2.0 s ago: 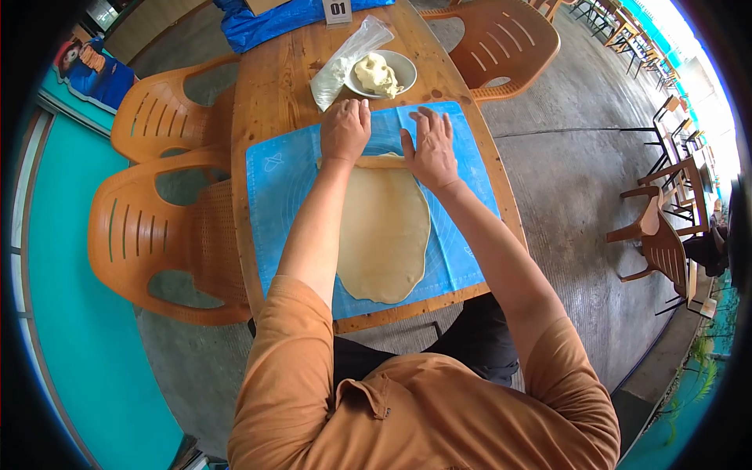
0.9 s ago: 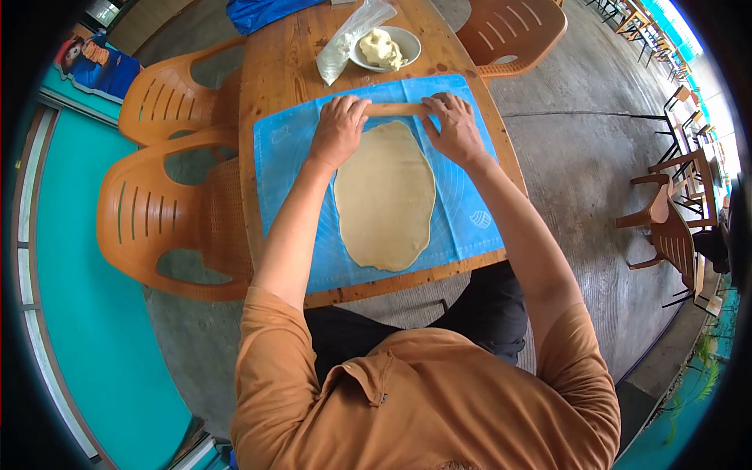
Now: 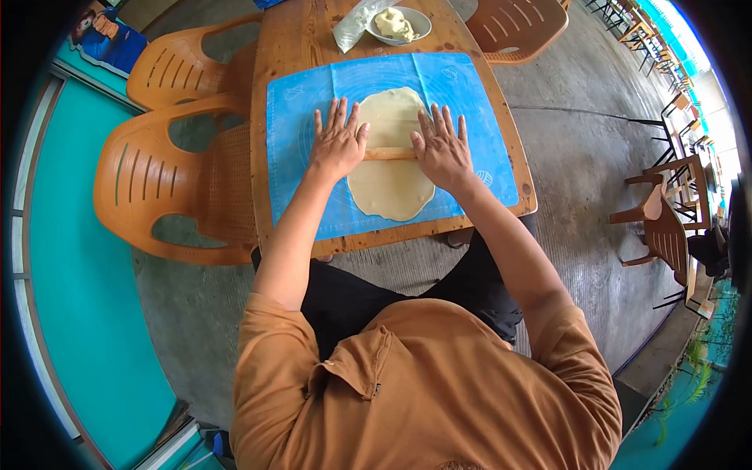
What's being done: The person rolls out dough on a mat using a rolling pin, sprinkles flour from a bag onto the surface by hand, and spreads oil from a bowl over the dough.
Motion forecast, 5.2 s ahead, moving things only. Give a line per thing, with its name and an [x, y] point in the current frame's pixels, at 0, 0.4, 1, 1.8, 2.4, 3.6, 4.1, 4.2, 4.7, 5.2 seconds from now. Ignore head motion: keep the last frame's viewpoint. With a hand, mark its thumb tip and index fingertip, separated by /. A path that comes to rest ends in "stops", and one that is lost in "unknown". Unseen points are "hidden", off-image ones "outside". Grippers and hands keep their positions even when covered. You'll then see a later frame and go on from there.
wooden rolling pin: [391, 154] [393, 168] [396, 187] [402, 200] [403, 214] [417, 173] [429, 180] [430, 183] [443, 191] [449, 202]
left hand: [367, 122]/[353, 101] [364, 150]/[352, 125] [364, 194]/[352, 161] [363, 225]/[357, 190] [363, 247]/[362, 215] [398, 152]/[384, 128] [414, 176]/[402, 143] [417, 180]/[406, 147] [427, 205]/[417, 165] [429, 222]/[424, 193]
right hand: [414, 132]/[424, 107] [419, 161]/[425, 133] [429, 201]/[430, 169] [415, 187]/[418, 157] [421, 214]/[419, 182] [431, 121]/[435, 99] [447, 150]/[449, 125] [449, 152]/[452, 127] [462, 173]/[468, 146] [471, 197]/[479, 170]

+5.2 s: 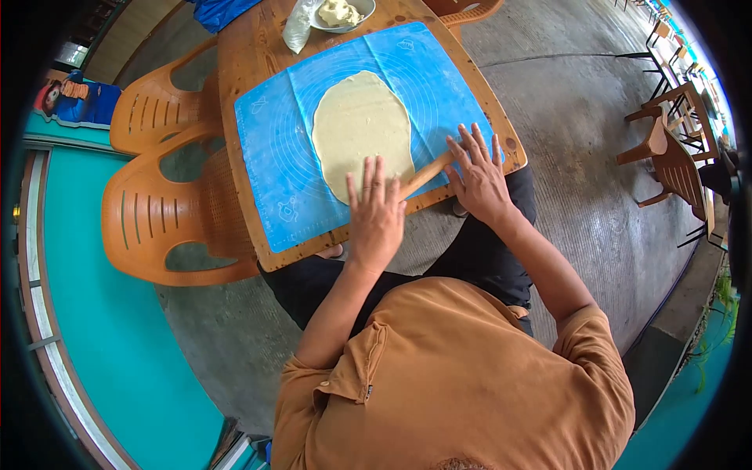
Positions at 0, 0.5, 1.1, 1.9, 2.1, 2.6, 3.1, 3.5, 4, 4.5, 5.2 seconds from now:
wooden rolling pin: [425, 174] [396, 166] [393, 148] [391, 120] [389, 117] [391, 107] [393, 109] [395, 97] [389, 87] [392, 78] [388, 61]
left hand: [409, 199]/[398, 171] [365, 173]/[360, 154] [376, 138]/[361, 113] [374, 80]/[354, 59] [374, 69]/[350, 50] [371, 48]/[365, 37] [362, 92]/[350, 72] [360, 78]/[347, 60] [360, 56]/[341, 40] [361, 26]/[353, 31] [295, 86]/[292, 92]
right hand: [449, 164]/[451, 135] [432, 157]/[439, 143] [403, 148]/[412, 114] [401, 86]/[411, 65] unknown

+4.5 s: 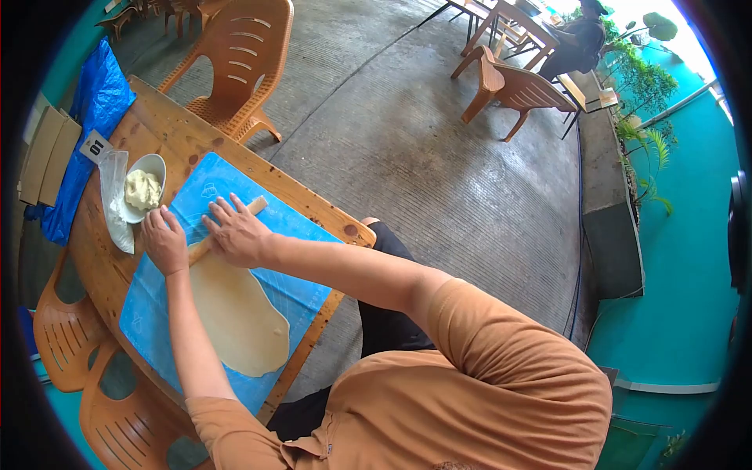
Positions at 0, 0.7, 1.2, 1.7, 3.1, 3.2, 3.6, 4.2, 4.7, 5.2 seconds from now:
wooden rolling pin: [216, 239] [203, 224] [246, 346] [241, 362] [193, 321] [193, 319] [183, 316] [176, 308] [164, 307] [218, 325]
left hand: [163, 203]/[160, 210] [151, 315]/[153, 319] [199, 399]/[193, 395] [215, 373]/[186, 368] [174, 334]/[153, 324] [169, 330]/[147, 321] [152, 316]/[132, 312] [154, 318]/[137, 311] [164, 330]/[158, 331] [213, 344]/[200, 339]
right hand: [209, 241]/[206, 210] [204, 226]/[201, 215] [252, 344]/[239, 339] [234, 361]/[210, 333] [163, 312]/[150, 283] [157, 308]/[145, 279] [137, 300]/[129, 271] [157, 300]/[146, 269] [141, 266]/[133, 245] [225, 297]/[225, 286]

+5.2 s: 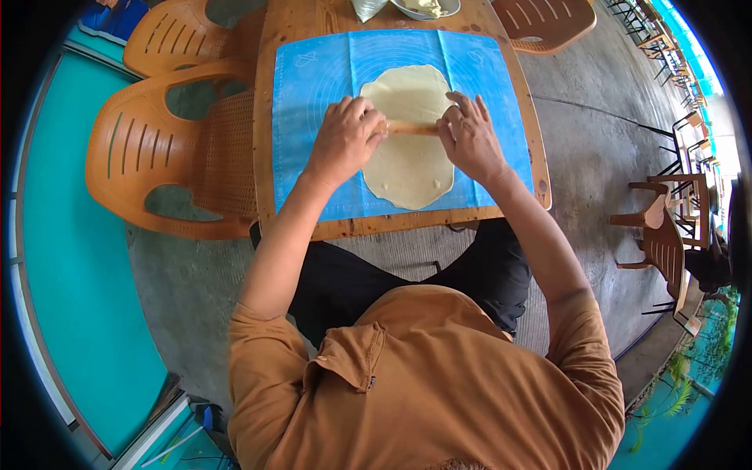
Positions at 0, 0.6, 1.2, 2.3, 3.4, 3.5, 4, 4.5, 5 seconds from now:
wooden rolling pin: [408, 127] [408, 149] [421, 181] [411, 211] [444, 228] [458, 199] [421, 156] [425, 171] [424, 193]
left hand: [383, 133]/[381, 117] [384, 121]/[370, 89] [388, 186]/[376, 148] [392, 246]/[389, 209] [419, 191]/[418, 149] [419, 192]/[419, 152] [398, 133]/[384, 104] [401, 166]/[389, 130] [396, 215]/[396, 173]
right hand: [441, 118]/[448, 113] [434, 131]/[439, 99] [446, 188]/[446, 153] [457, 220]/[454, 193] [484, 232]/[486, 218] [494, 219]/[500, 201] [457, 163]/[450, 145] [448, 147]/[459, 116] [455, 183]/[461, 151]

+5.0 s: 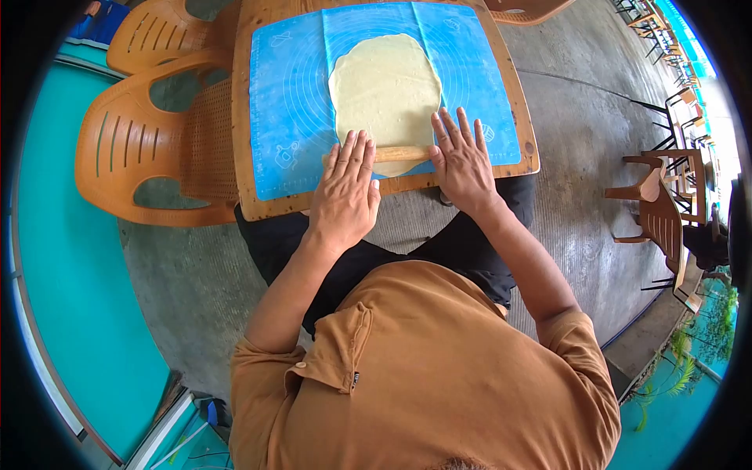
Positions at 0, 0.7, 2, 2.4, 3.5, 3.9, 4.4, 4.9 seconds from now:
wooden rolling pin: [401, 154] [404, 165] [402, 178] [395, 170] [364, 168] [361, 175] [374, 136] [395, 112]
right hand: [433, 143]/[438, 111] [439, 164]/[443, 130] [448, 174]/[443, 155] [438, 173]/[436, 155] [402, 202]/[394, 165] [411, 198]/[388, 176] [441, 160]/[417, 135] [419, 127]/[422, 92]

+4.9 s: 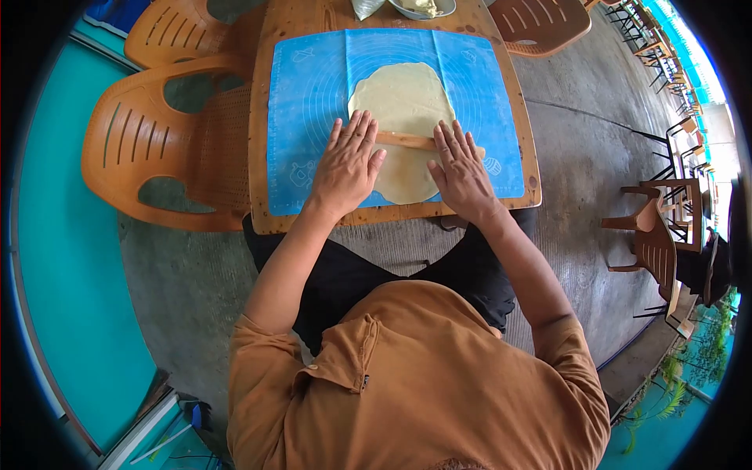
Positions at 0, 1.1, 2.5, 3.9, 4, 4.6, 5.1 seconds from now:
wooden rolling pin: [411, 142] [412, 95] [418, 131] [407, 85] [408, 85] [402, 72] [401, 60]
left hand: [384, 149]/[372, 116] [393, 48]/[379, 28] [387, 139]/[386, 122] [386, 20]/[373, 4] [382, 40]/[367, 21] [380, 34]/[362, 16] [380, 8]/outside
right hand: [432, 158]/[438, 124] [435, 52]/[452, 35] [463, 137]/[459, 123] [439, 41]/[453, 26] [438, 62]/[450, 46] [426, 44]/[438, 30] [431, 24]/[447, 16]

